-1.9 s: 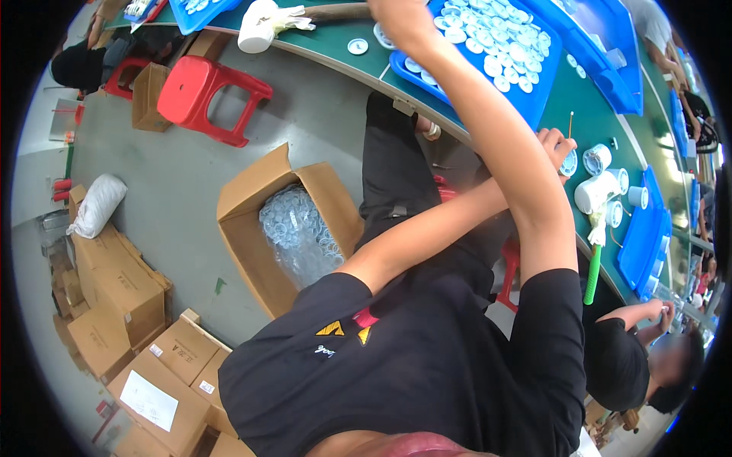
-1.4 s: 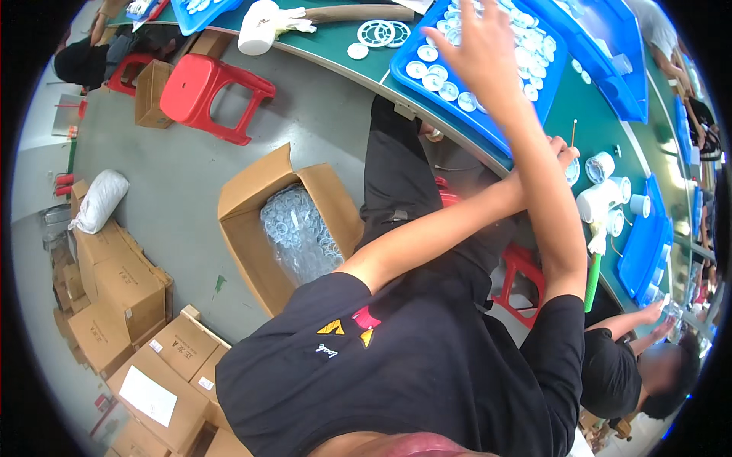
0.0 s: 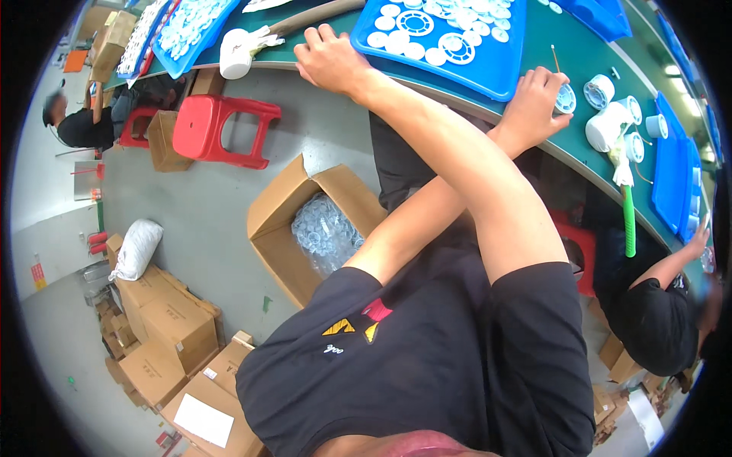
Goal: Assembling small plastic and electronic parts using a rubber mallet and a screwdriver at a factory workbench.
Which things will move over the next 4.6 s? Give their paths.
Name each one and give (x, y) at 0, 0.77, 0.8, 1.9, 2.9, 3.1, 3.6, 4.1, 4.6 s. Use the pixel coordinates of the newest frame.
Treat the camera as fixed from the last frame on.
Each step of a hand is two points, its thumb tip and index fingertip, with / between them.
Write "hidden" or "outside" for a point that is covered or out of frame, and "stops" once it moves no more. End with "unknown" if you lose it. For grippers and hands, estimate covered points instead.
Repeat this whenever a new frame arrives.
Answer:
white slotted plastic ring: hidden hidden hidden (561, 40) (561, 40) (561, 40) (541, 29) (543, 38) (574, 101)
left hand: (568, 116)/(565, 82) (571, 125)/(567, 84) (573, 127)/(570, 86) (555, 117)/(549, 76) (557, 120)/(554, 79) (558, 120)/(554, 81) (566, 119)/(556, 78) (563, 121)/(555, 78) (556, 128)/(551, 89)
right hand: (303, 61)/(307, 53) (448, 10)/(453, 8) (453, 8)/(457, 5) (480, 63)/(474, 48) (559, 99)/(558, 87) (554, 100)/(556, 83) (544, 42)/(541, 26) (530, 45)/(540, 26) (558, 114)/(577, 91)

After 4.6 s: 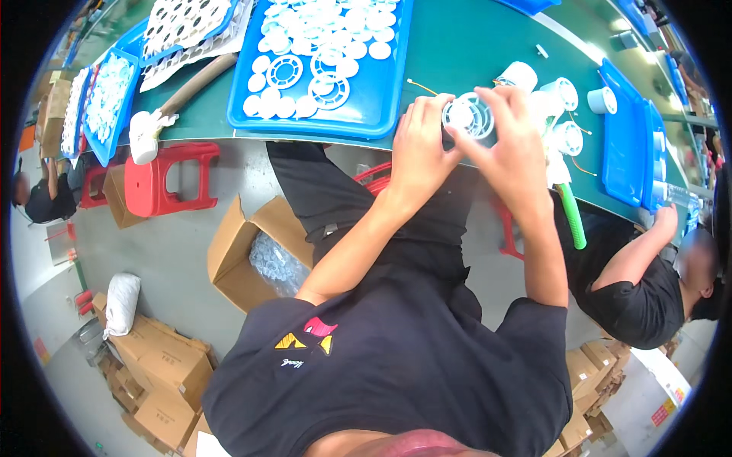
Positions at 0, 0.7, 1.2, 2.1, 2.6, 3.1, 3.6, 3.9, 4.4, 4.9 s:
white-wrapped mallet with green handle: (556, 154) (556, 154) (556, 154) (543, 148) (562, 153) (565, 155) (547, 133) (548, 114) (486, 156) (545, 146)
white cylindrical motor housing with wire: (460, 120) (460, 126) (461, 126) (462, 124) (465, 121) (470, 122) (480, 123) (481, 124) (565, 122) (565, 122)
white cylindrical motor housing with wire: (517, 79) (517, 79) (517, 79) (517, 79) (517, 79) (517, 79) (517, 79) (517, 79) (517, 79) (492, 40)
white slotted plastic ring: (470, 117) (462, 123) (463, 123) (465, 122) (468, 120) (475, 121) (483, 122) (485, 123) (568, 122) (568, 122)
small white plastic disc: (460, 114) (462, 123) (461, 123) (465, 122) (468, 120) (473, 120) (483, 122) (485, 122) (507, 118) hidden
left hand: (465, 139)/(452, 96) (462, 136)/(445, 109) (470, 143)/(450, 100) (473, 151)/(452, 100) (478, 149)/(453, 84) (479, 150)/(451, 80) (485, 146)/(465, 77) (482, 147)/(460, 78) (444, 108)/(425, 75) (488, 50)/(458, 23)
right hand: (458, 129)/(482, 94) (447, 134)/(471, 100) (448, 134)/(468, 99) (543, 177)/(527, 190) (560, 179)/(537, 186) (559, 183)/(541, 189) (546, 165)/(538, 183) (553, 146)/(543, 162) (491, 183)/(507, 170) (530, 176)/(550, 157)

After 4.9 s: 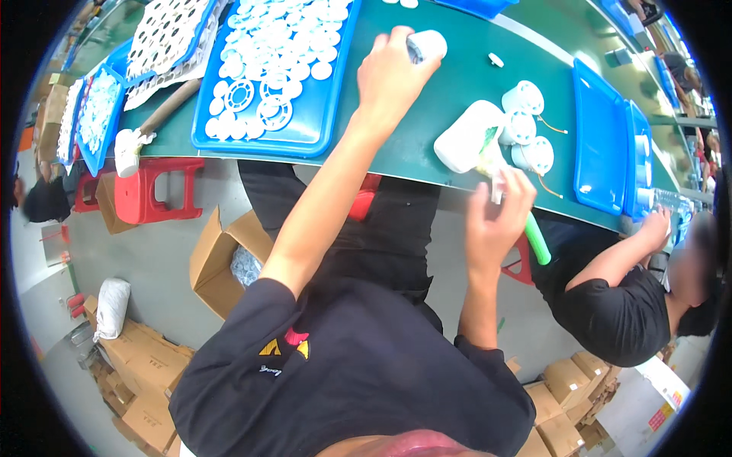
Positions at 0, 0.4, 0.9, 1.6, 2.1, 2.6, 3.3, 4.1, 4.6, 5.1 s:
white-wrapped mallet with green handle: (486, 154) (455, 179) stops
white cylindrical motor housing with wire: (426, 47) (396, 115) (397, 120) (412, 126) (409, 127) (406, 129) (405, 131) stops
white slotted plastic ring: (274, 89) (274, 89) (274, 89) (274, 89) (274, 89) (274, 89) (277, 87) (415, 134) stops
small white plastic disc: hidden hidden hidden hidden (322, 58) (418, 122) (421, 125) (422, 133) stops
left hand: (438, 57)/(409, 33) (388, 106)/(387, 112) (423, 139)/(403, 93) (439, 141)/(422, 98) (428, 143)/(418, 99) (426, 149)/(410, 105) (429, 148)/(410, 88) (413, 153)/(399, 118) stops
right hand: (483, 187)/(503, 165) (402, 121)/(406, 92) (420, 95)/(429, 96) (404, 53)/(407, 49) (330, 70)/(323, 56) (421, 117)/(415, 106) (303, 87)/(279, 89) (401, 147)/(438, 130) (394, 147)/(433, 132) (395, 145)/(435, 131)

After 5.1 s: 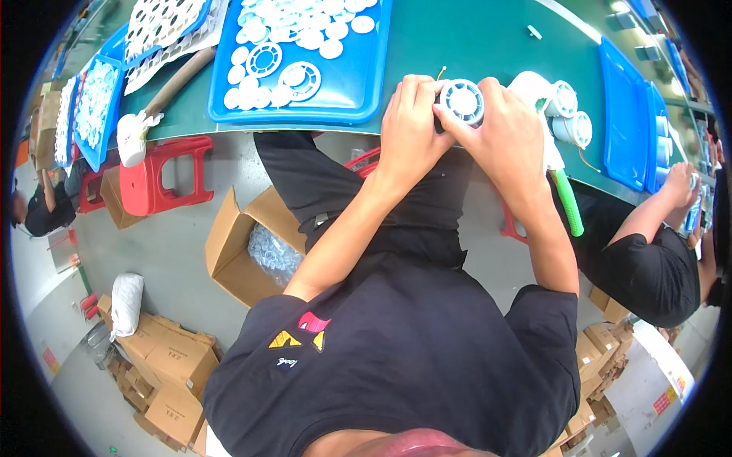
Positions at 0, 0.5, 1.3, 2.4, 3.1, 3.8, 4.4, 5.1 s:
white-wrapped mallet with green handle: (549, 146) (549, 146) (537, 124) (586, 172) (584, 121) (577, 159) (505, 164) (538, 95)
white cylindrical motor housing with wire: (460, 104) (464, 104) (459, 105) (485, 103) (485, 104) (485, 107) (505, 94) (582, 100)
white slotted plastic ring: (462, 102) (465, 102) (462, 104) (489, 102) (490, 102) (490, 105) (508, 92) (586, 100)
small white plastic disc: (462, 102) (465, 101) (463, 105) (488, 103) (487, 102) (488, 105) hidden hidden
left hand: (452, 119)/(442, 87) (475, 125)/(454, 80) (471, 133)/(452, 80) (491, 134)/(481, 69) (485, 129)/(480, 61) (489, 135)/(476, 62) (481, 112)/(485, 83) (455, 127)/(451, 115)
right hand: (442, 113)/(480, 100) (454, 111)/(486, 91) (538, 155)/(524, 167) (573, 192)/(538, 178) (595, 146)/(551, 155) (554, 195)/(557, 178) (504, 201)/(522, 198) (540, 117)/(560, 120)

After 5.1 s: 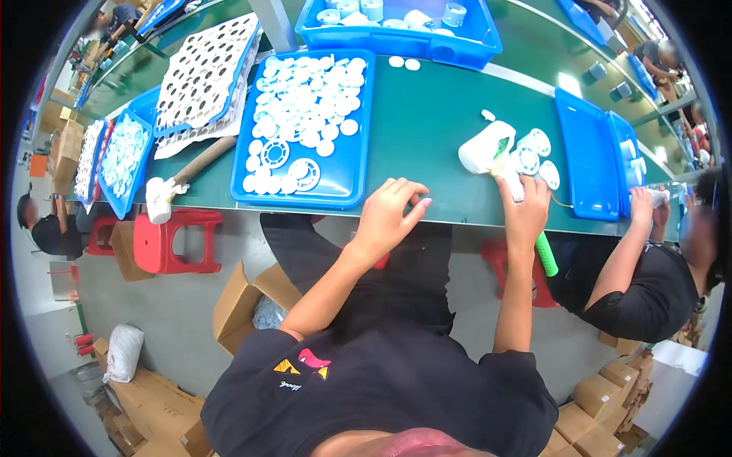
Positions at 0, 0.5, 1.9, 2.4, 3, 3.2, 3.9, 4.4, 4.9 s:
white cylindrical motor housing with wire: hidden hidden hidden hidden hidden hidden (415, 106) (436, 127) (415, 141)
white cylindrical motor housing with wire: hidden hidden (334, 19) (334, 19) (336, 14) outside (419, 88) (436, 104) (430, 105)
white cylindrical motor housing with wire: hidden hidden hidden (360, 24) (360, 23) (358, 5) hidden hidden (399, 111)
left hand: (426, 204)/(423, 194) (431, 199)/(427, 197) (433, 212)/(431, 206) (433, 215)/(429, 209) (431, 209)/(427, 201) (430, 211)/(428, 207) (432, 121)/(417, 70) (446, 134)/(441, 107) (414, 178)/(389, 136)
right hand: (502, 182)/(520, 179) (359, 13)/outside (358, 12)/(334, 5) (358, 16)/(344, 15) (359, 13)/(350, 11) outside (412, 100)/(405, 88) (431, 148)/(429, 136) (428, 162)/(434, 140)

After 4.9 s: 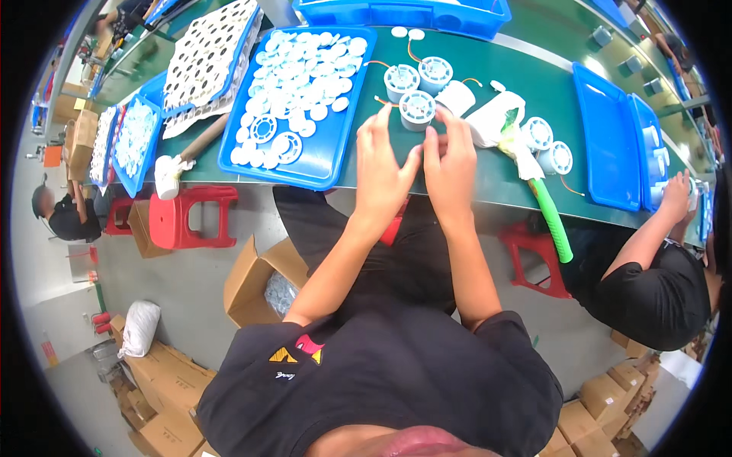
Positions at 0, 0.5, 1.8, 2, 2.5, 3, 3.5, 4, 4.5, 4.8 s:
white cylindrical motor housing with wire: (416, 111) (409, 127) (412, 171) (419, 160) (415, 152) (418, 146) (411, 148) (414, 151) (409, 147) (415, 153)
white slotted plastic ring: (286, 147) (286, 147) (286, 147) (286, 147) (286, 147) (283, 145) (442, 159) (400, 151) (406, 145) (411, 151)
small white plastic disc: hidden hidden (335, 88) (349, 94) (402, 150) (421, 144) (413, 145) (415, 148) (412, 145) (417, 151)
left hand: (417, 149)/(388, 105) (419, 144)/(384, 93) (433, 176)/(423, 136) (429, 174)/(412, 126) (416, 159)/(400, 132) (439, 165)/(405, 129) (428, 165)/(401, 129) (417, 175)/(407, 134) (418, 173)/(401, 127) (420, 176)/(404, 127)
right hand: (430, 133)/(437, 110) (400, 134)/(411, 128) (338, 107)/(339, 95) (347, 100)/(344, 85) (391, 149)/(386, 135) (294, 153)/(292, 142) (463, 179)/(456, 162) (413, 173)/(413, 133) (420, 165)/(412, 127) (424, 172)/(418, 134)

